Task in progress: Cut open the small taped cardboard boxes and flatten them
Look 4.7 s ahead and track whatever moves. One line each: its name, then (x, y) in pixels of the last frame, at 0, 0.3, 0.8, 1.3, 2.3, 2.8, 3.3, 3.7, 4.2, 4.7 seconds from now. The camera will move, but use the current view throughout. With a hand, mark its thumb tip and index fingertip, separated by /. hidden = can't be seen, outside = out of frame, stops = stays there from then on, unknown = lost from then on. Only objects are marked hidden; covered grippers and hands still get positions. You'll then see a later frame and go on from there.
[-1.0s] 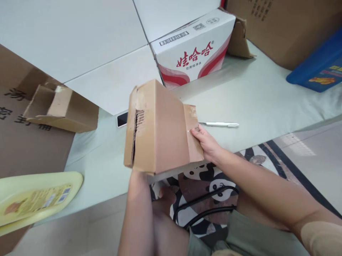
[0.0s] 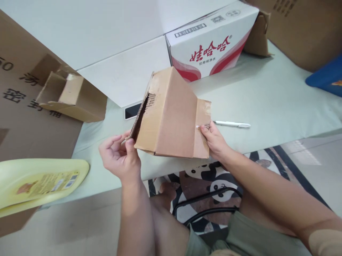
small taped brown cardboard box: (171, 116) (174, 117) (152, 125) (160, 148) hidden hidden (177, 168) (173, 166) (174, 162) (174, 162)
white utility knife: (231, 124) (231, 124) (231, 124) (220, 119) (213, 135) (209, 134) (217, 124) hidden hidden hidden
left hand: (131, 136)/(119, 138) (140, 138)/(124, 134) (116, 136)/(119, 131) (130, 148)/(124, 148) unknown
right hand: (199, 124)/(199, 121) (201, 123)/(200, 120) (207, 126)/(205, 129) (224, 123)/(220, 119) (216, 138)/(210, 135) (214, 136)/(207, 134) (218, 126)/(216, 126) (215, 133)/(203, 133) (213, 139)/(208, 133) (211, 141)/(207, 139)

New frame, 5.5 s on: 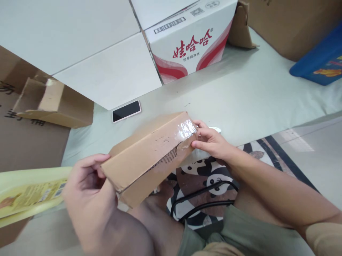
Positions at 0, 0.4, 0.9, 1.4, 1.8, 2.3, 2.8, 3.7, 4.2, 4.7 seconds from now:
small taped brown cardboard box: (150, 156) (154, 141) stops
left hand: (119, 166)/(108, 158) (117, 163)/(103, 155) (129, 162)/(131, 157) (129, 161)/(130, 160) (129, 162)/(129, 160) (131, 161)/(129, 161) (130, 159)/(129, 162) (131, 159)/(129, 161) (131, 158)/(128, 162) (130, 158)/(126, 167)
right hand: (190, 144)/(196, 146) (193, 135)/(192, 137) (192, 136)/(190, 137) (193, 136)/(190, 138) (193, 137)/(189, 137) (193, 137)/(189, 137) (193, 136)/(189, 137) (192, 137)/(192, 138) stops

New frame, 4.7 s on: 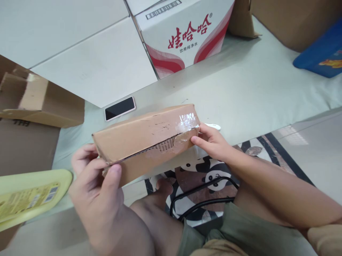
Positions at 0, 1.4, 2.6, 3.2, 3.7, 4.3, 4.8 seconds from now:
small taped brown cardboard box: (146, 142) (144, 141) (166, 137) (162, 132) (156, 127) stops
left hand: (120, 164)/(115, 174) (110, 162)/(108, 167) (147, 154)/(128, 144) (139, 153)/(128, 144) (123, 151)/(129, 145) (144, 154)/(133, 140) (128, 150)/(124, 135)
right hand: (189, 138)/(189, 139) (190, 145)/(192, 145) (197, 135)/(198, 144) (186, 141)/(186, 129) (184, 143)/(182, 119) (184, 136)/(185, 114) (182, 139)/(184, 116)

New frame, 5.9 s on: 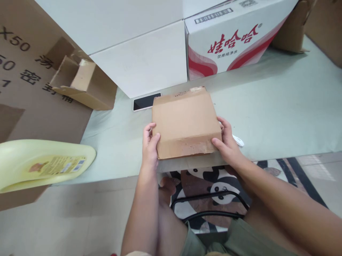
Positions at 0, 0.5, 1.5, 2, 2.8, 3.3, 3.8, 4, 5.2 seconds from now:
left hand: (159, 133)/(154, 126) (161, 133)/(155, 126) (161, 134)/(155, 126) (161, 133)/(155, 126) (160, 132)/(155, 126) (160, 133)/(155, 126) (160, 132)/(155, 125) (160, 132)/(155, 125) (151, 131)/(147, 125)

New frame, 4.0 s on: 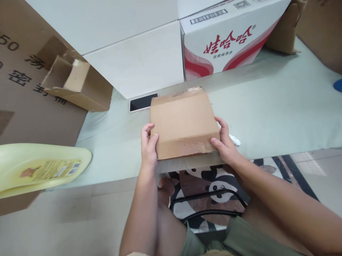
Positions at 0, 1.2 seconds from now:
left hand: (157, 133)/(153, 126) (148, 133)/(144, 126)

